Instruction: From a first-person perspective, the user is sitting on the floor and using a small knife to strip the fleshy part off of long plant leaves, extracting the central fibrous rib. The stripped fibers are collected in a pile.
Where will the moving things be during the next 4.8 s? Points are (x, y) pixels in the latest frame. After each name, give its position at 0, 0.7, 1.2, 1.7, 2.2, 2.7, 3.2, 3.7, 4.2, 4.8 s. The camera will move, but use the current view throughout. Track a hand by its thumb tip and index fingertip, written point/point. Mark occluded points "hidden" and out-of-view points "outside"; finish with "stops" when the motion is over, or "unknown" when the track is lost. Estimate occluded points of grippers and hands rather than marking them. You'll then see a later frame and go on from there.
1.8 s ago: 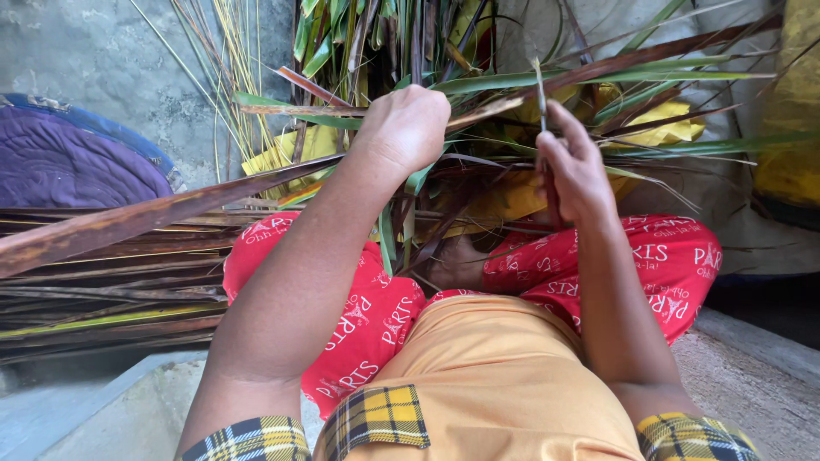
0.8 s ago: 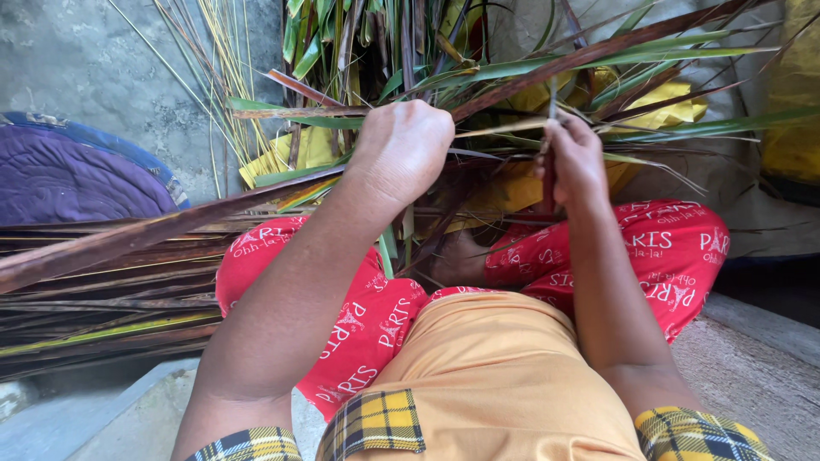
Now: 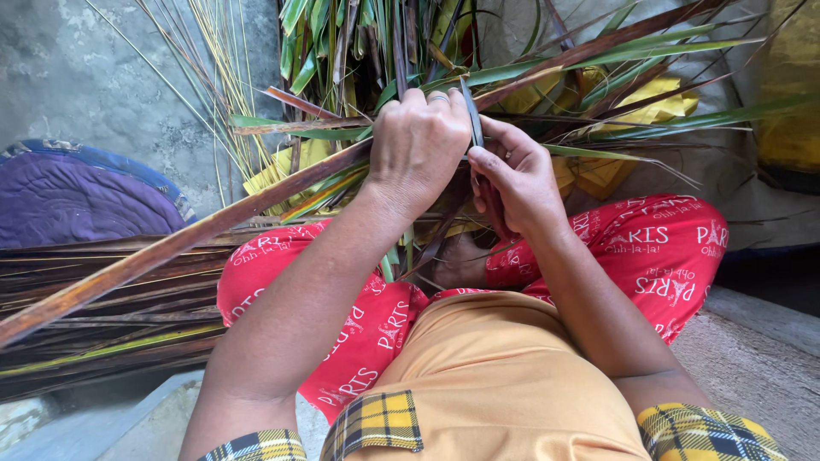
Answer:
small knife with dark red handle: (483, 156) (546, 153) (487, 158) (548, 150) (516, 157) (535, 174) (535, 177) (498, 211) (465, 219) (492, 143)
long reddish-brown palm leaf with rib: (327, 166) (316, 180) (325, 194) (318, 185) (325, 179) (388, 46) (553, 39) (492, 59) (479, 64) (480, 121)
left hand: (440, 113)/(454, 95) (417, 132)/(425, 137) (423, 140)/(443, 151) (415, 133)/(429, 144) (433, 133)/(448, 127) (484, 159)/(487, 157) (494, 179)/(503, 155) (450, 214)/(454, 214) (427, 245)/(432, 243) (322, 363)/(334, 350)
right hand: (469, 156)/(471, 120) (542, 133)/(537, 123) (474, 155)/(484, 118) (540, 137)/(542, 109) (513, 140)/(522, 105) (528, 176)/(511, 148) (524, 168)/(516, 140) (488, 211)/(474, 174) (450, 220)/(444, 175) (482, 139)/(475, 98)

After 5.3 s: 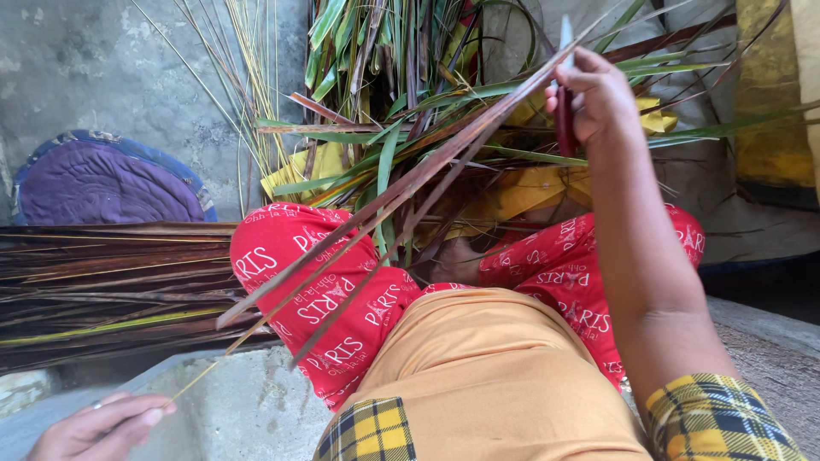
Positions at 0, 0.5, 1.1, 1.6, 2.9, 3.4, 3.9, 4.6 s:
small knife with dark red handle: (565, 87) (686, 59) (457, 227) (465, 202) (518, 135) (598, 101) (676, 30) (454, 239)
long reddish-brown palm leaf with rib: (429, 173) (354, 177) (437, 88) (469, 75) (472, 166) (421, 224) (437, 183) (471, 95)
left hand: (154, 420)/(169, 410) (96, 428)/(119, 422) (399, 222)/(404, 219) (419, 236)/(423, 233) (294, 378)/(304, 371) (175, 456)/(188, 453) unknown
right hand: (557, 75)/(555, 57) (671, 53)/(683, 21) (452, 232)/(431, 187) (453, 206)/(446, 159) (513, 133)/(512, 97) (592, 92)/(604, 63) (687, 59)/(694, 39) (446, 244)/(428, 193)

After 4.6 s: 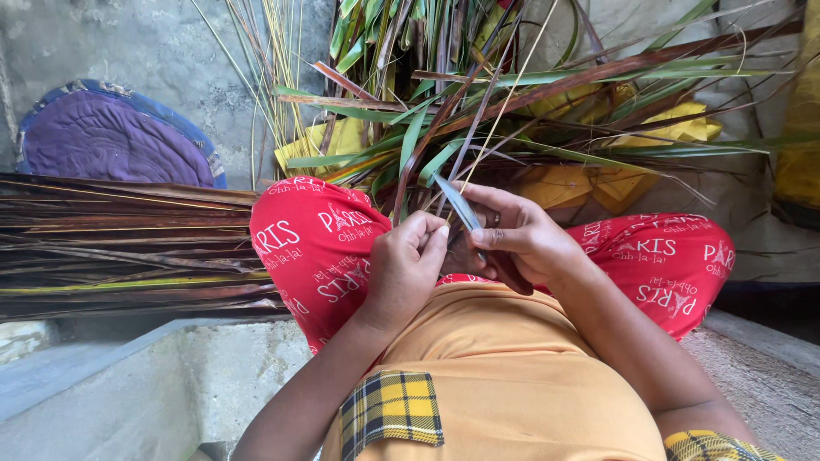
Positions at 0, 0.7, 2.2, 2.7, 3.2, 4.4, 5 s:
small knife with dark red handle: (479, 234) (535, 166) (616, 117) (642, 103) (674, 161) (517, 201) (518, 143)
long reddish-brown palm leaf with rib: (515, 83) (526, 136) (431, 251) (399, 250) (212, 105) hidden hidden
long pale brown palm leaf with rib: hidden hidden hidden hidden hidden (396, 48) outside
left hand: (443, 230)/(450, 231) (420, 309)/(426, 308) unknown
right hand: (471, 238)/(456, 183) (533, 162)/(523, 122) (614, 102)/(623, 69) (691, 105)/(686, 74) (664, 137)/(654, 141) (518, 212)/(505, 192) (511, 124)/(490, 97)

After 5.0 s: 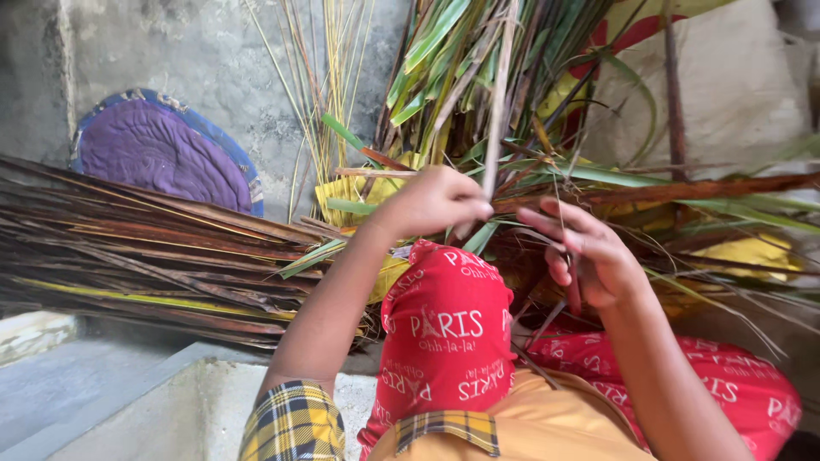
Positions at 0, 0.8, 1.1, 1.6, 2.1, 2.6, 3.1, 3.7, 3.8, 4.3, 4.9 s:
small knife with dark red handle: (569, 259) (752, 344) (630, 316) (594, 288) (577, 285) (581, 267) (586, 284) (573, 279) (571, 277) (620, 286) (636, 266)
long pale brown palm leaf with rib: (500, 96) (540, 225) (368, 226) (361, 260) (351, 281) (345, 287) (348, 297) (350, 275) (350, 274) (363, 280) (363, 273)
left hand: (488, 211)/(471, 225) (783, 331)/(757, 308) (591, 221)/(599, 230) (574, 255)/(573, 256) (560, 253)/(557, 258) (541, 255)/(540, 271) (533, 237)/(542, 243) (559, 246)/(562, 257) (558, 245)/(561, 259) (578, 235)/(572, 248) (588, 251)/(590, 247)
right hand: (564, 239)/(545, 203) (789, 338)/(779, 299) (636, 295)/(619, 253) (607, 265)/(590, 248) (568, 273)/(573, 243) (574, 246)/(590, 218) (590, 263)/(573, 232) (565, 272)/(579, 234) (566, 267)/(584, 234) (639, 261)/(629, 233) (615, 247)/(610, 234)

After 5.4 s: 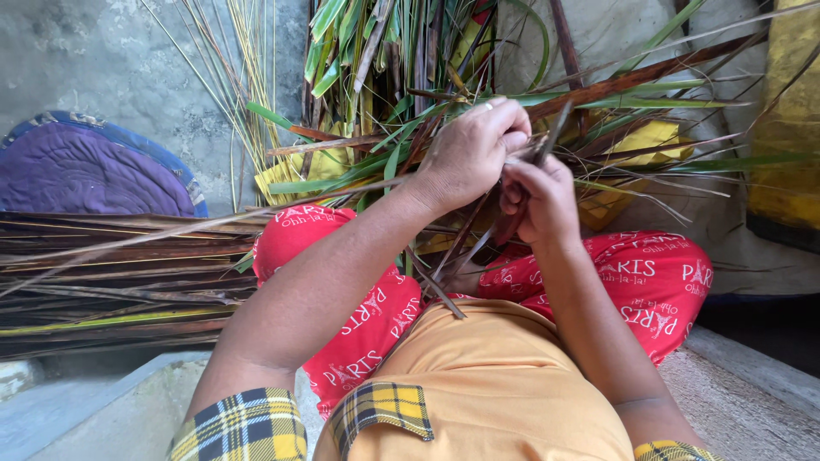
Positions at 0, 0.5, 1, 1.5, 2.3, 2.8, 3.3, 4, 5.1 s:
small knife with dark red handle: (534, 169) (581, 164) (564, 185) (633, 198) (541, 173) (542, 167) (626, 151) (584, 176) (627, 161)
long pale brown palm leaf with rib: (314, 199) (342, 185) (358, 180) (388, 146) (355, 185) (376, 183) (370, 188) (374, 187) (660, 98)
left hand: (526, 135)/(525, 136) (528, 136)/(529, 135) (537, 158)/(541, 147) (541, 138)/(553, 139) (528, 128)/(533, 130) (530, 143)/(537, 146) (519, 161)/(522, 161) (523, 151)/(526, 153) (523, 254)/(524, 250)
right hand: (508, 166)/(512, 168) (544, 149)/(552, 141) (549, 152)/(556, 149) (637, 161)/(641, 173) (545, 151)/(548, 139) (529, 168)/(553, 145) (627, 136)/(652, 131) (578, 162)/(600, 150) (614, 126)/(614, 136)

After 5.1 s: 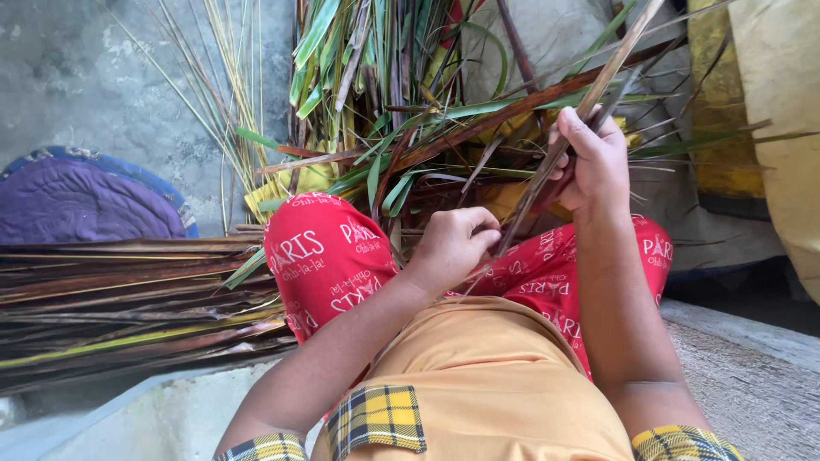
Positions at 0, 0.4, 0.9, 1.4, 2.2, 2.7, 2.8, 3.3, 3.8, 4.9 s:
small knife with dark red handle: (583, 143) (530, 195) (492, 209) (479, 191) (564, 117) (680, 133) (650, 111) (474, 199) (496, 178) (573, 138)
long pale brown palm leaf with rib: (602, 83) (486, 86) (507, 108) (476, 109) (437, 167) (317, 118) (421, 82) (500, 88) (501, 113) (496, 187)
left hand: (499, 235)/(500, 232) (472, 196)/(474, 194) (473, 204)/(476, 204) (442, 224)/(446, 222) (192, 334)/(198, 327) (322, 212)/(328, 207) (388, 199)/(391, 197) (447, 183)/(451, 181) (427, 225)/(430, 230) (279, 361)/(295, 344)
right hand: (567, 112)/(569, 122) (516, 202)/(516, 171) (481, 213)/(478, 184) (463, 183)/(465, 162) (570, 102)/(568, 86) (664, 143)/(681, 117) (627, 111)/(645, 87) (461, 199)/(460, 161) (484, 169)/(483, 141) (561, 136)/(566, 111)

